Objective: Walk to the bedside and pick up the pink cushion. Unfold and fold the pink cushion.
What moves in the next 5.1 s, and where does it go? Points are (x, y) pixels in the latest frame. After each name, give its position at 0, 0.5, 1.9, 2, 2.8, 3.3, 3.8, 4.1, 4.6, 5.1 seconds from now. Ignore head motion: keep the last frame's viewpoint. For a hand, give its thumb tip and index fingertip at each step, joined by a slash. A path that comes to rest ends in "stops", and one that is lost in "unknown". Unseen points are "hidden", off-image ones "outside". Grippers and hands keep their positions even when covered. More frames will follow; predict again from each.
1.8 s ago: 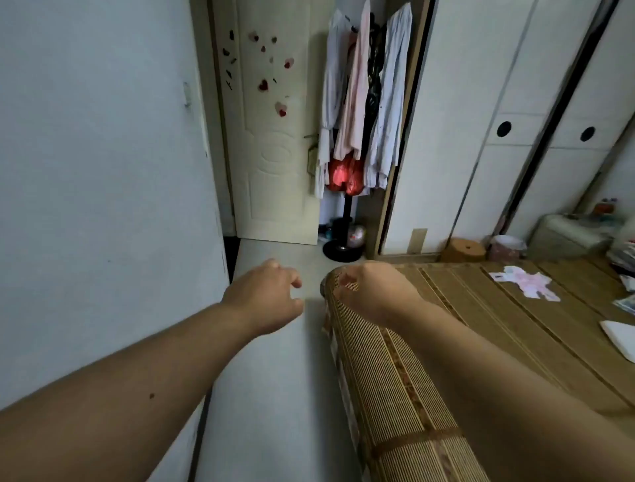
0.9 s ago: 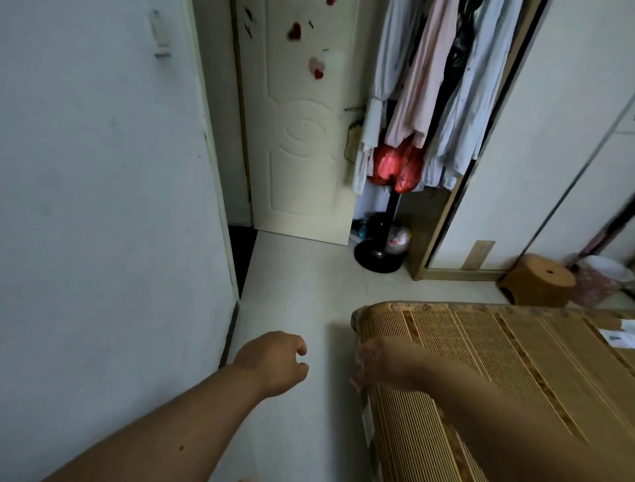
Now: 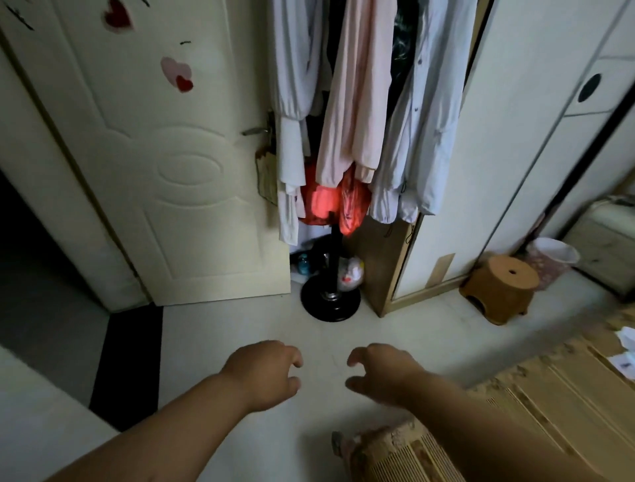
left hand: (304, 375)/(304, 355) (347, 253)/(351, 249) (606, 209)/(615, 215) (619, 212)/(630, 219) outside outside outside outside outside outside
right hand: (344, 377)/(346, 358) (366, 268)/(371, 263) (618, 224)/(632, 227) (630, 227)/outside outside outside outside outside outside outside

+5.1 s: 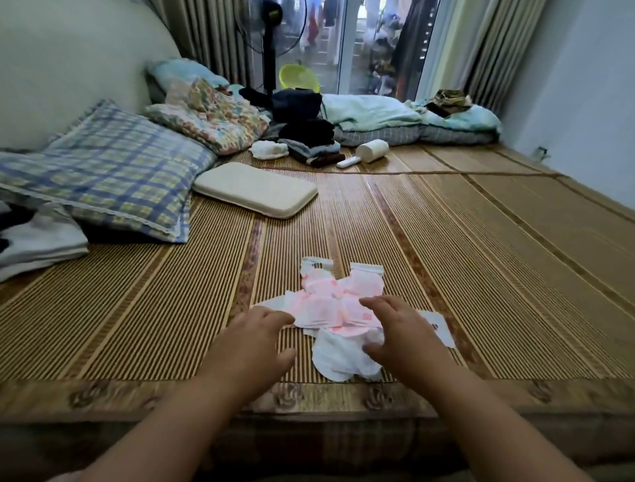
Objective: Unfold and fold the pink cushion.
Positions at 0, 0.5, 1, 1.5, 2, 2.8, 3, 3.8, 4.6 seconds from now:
pink and white eye mask pad: (317, 311) (320, 312) (328, 303) (346, 314) (315, 346) (317, 343) (316, 341) (318, 346) (322, 326)
left hand: (301, 347)/(298, 310) (314, 325)/(312, 298) (327, 305)/(323, 282) (281, 314)/(287, 315) (249, 331)/(255, 329) (242, 324)/(246, 325) (256, 321)/(257, 324) (273, 340)/(263, 331) (306, 319)/(310, 293)
right hand: (361, 342)/(357, 294) (335, 326)/(339, 309) (333, 281)/(329, 280) (391, 300)/(384, 295) (405, 339)/(398, 337) (401, 323)/(400, 312) (357, 325)/(357, 309) (362, 351)/(373, 348) (340, 303)/(348, 311)

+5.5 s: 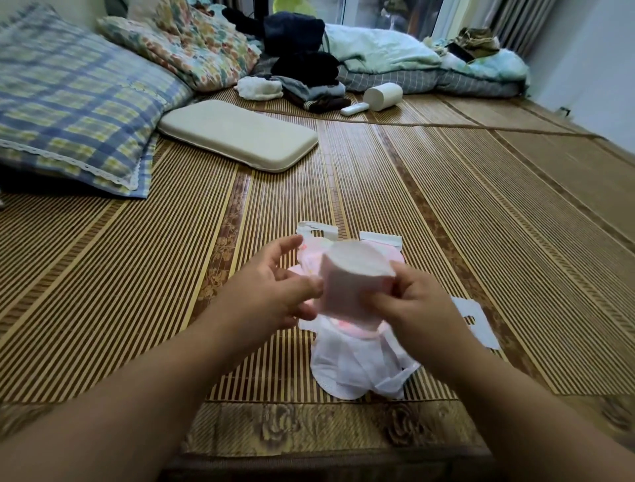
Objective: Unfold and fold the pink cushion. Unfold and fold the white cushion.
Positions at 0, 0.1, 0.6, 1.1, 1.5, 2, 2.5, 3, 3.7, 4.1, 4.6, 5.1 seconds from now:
pink and white eye mask pad: (354, 283) (390, 266) (505, 289) (516, 296) stops
pink and white eye mask pad: (316, 253) (316, 253) (316, 253) (316, 253) (333, 281) (341, 279) (352, 280) (363, 259) (349, 336) (331, 340) stops
left hand: (318, 279)/(308, 242) (324, 294)/(305, 231) (323, 307)/(316, 273) (313, 318)/(307, 283) (312, 322)/(308, 288) (333, 320)/(330, 292) (352, 294)/(350, 283) (352, 272)/(354, 269) (246, 330)/(245, 339) (223, 311)/(223, 327) (316, 296)/(319, 316) (283, 333)/(273, 315)
right hand: (361, 292)/(351, 288) (400, 275)/(393, 266) (527, 282)/(537, 272) (334, 334)/(331, 311) (341, 327)/(357, 319) (360, 315)/(355, 319) (369, 293)/(368, 305) (390, 239)/(373, 246) (449, 330)/(439, 325) (423, 299)/(433, 306) (344, 290)/(347, 318) (376, 339)/(389, 320)

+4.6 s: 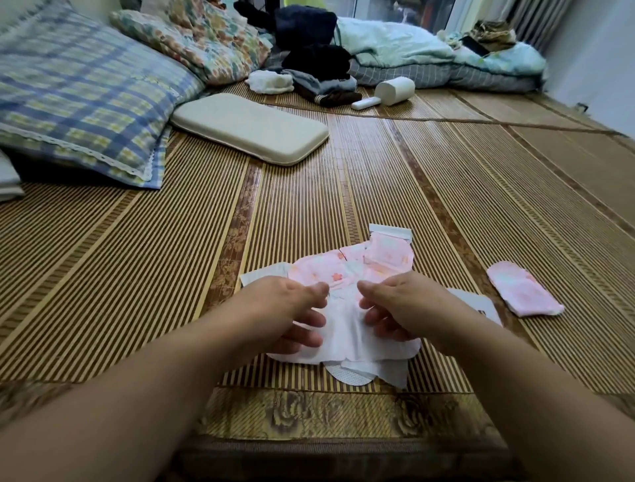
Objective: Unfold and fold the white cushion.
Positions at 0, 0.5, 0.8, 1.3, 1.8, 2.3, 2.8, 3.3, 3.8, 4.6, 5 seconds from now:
pink and white eye mask pad: (343, 330) (344, 331) (345, 331) (347, 331) (349, 327) (352, 310) (423, 228) (515, 284) (530, 284) (545, 287) (545, 287)
pink and white eye mask pad: (386, 260) (386, 260) (386, 260) (386, 260) (386, 260) (386, 260) (386, 260) (386, 260) (386, 260) (386, 260) (384, 273)
left hand: (328, 286)/(330, 307) (293, 323)/(283, 305) (287, 322)/(282, 311) (284, 304)/(282, 308) (301, 315)/(309, 284) (345, 287)/(353, 283) (353, 274)/(343, 230) (328, 307)/(324, 278) (325, 310)/(323, 288) (319, 306)/(318, 286) (331, 308)/(335, 281)
right hand: (355, 281)/(358, 310) (386, 331)/(399, 313) (393, 324)/(408, 323) (396, 326)/(410, 326) (395, 304)/(406, 311) (335, 275)/(335, 267) (420, 255)/(411, 252) (529, 281)/(534, 276) (557, 287)/(559, 284) (372, 321)/(381, 307) (386, 281)/(382, 281)

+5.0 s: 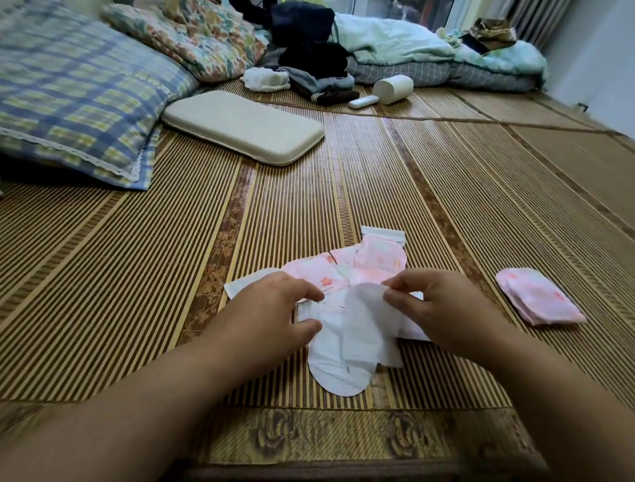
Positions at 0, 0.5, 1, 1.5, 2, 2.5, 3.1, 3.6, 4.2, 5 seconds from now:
pink and white eye mask pad: (375, 288) (391, 271) (338, 344) (350, 342) (353, 343) (355, 345) (353, 329) (340, 306) (566, 279) (551, 290)
left hand: (322, 318)/(326, 289) (363, 267)/(364, 285) (343, 320)/(340, 316) (225, 352)/(226, 351) (326, 310)/(334, 321) (292, 345)/(270, 345) (340, 316)/(346, 257) (325, 287)/(330, 280) (331, 320)/(342, 300) (299, 317)/(300, 296)
right hand: (381, 290)/(376, 290) (415, 234)/(421, 245) (383, 296)/(370, 275) (398, 314)/(400, 312) (391, 310)/(397, 317) (393, 324)/(396, 318) (350, 292)/(347, 294) (323, 346)/(320, 292) (569, 282)/(575, 276) (553, 274)/(580, 264)

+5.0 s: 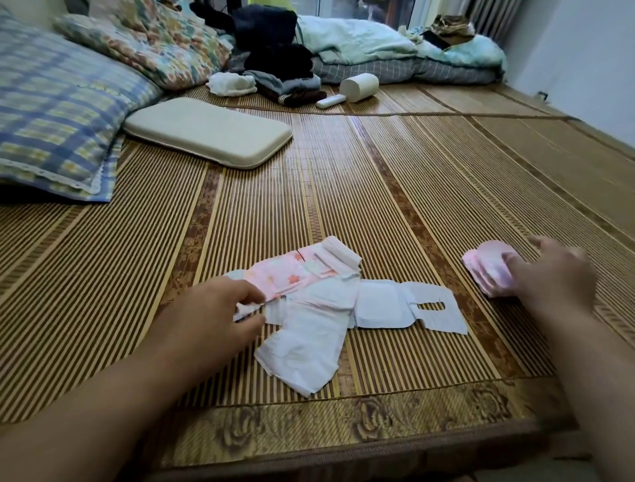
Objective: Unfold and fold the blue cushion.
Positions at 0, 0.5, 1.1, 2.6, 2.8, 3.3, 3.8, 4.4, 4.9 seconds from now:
pink and white eye mask pad: (293, 270) (270, 270) (121, 248) (238, 322) (230, 327) (258, 322) (262, 324) (254, 309) (190, 304)
left hand: (265, 315)/(266, 295) (226, 289)/(222, 289) (131, 221)/(146, 225) (190, 297)/(191, 300) (219, 296)/(220, 298) (230, 314)/(217, 292) (232, 321)/(226, 293) (249, 284)/(246, 274) (271, 287)/(285, 264)
right hand: (508, 253)/(532, 242) (300, 286)/(300, 262) (277, 272)/(289, 280) (341, 277)/(333, 284) (292, 275)/(292, 295) (332, 303)/(342, 296) (330, 321)/(353, 330) (330, 289)/(339, 271) (265, 286)/(269, 283)

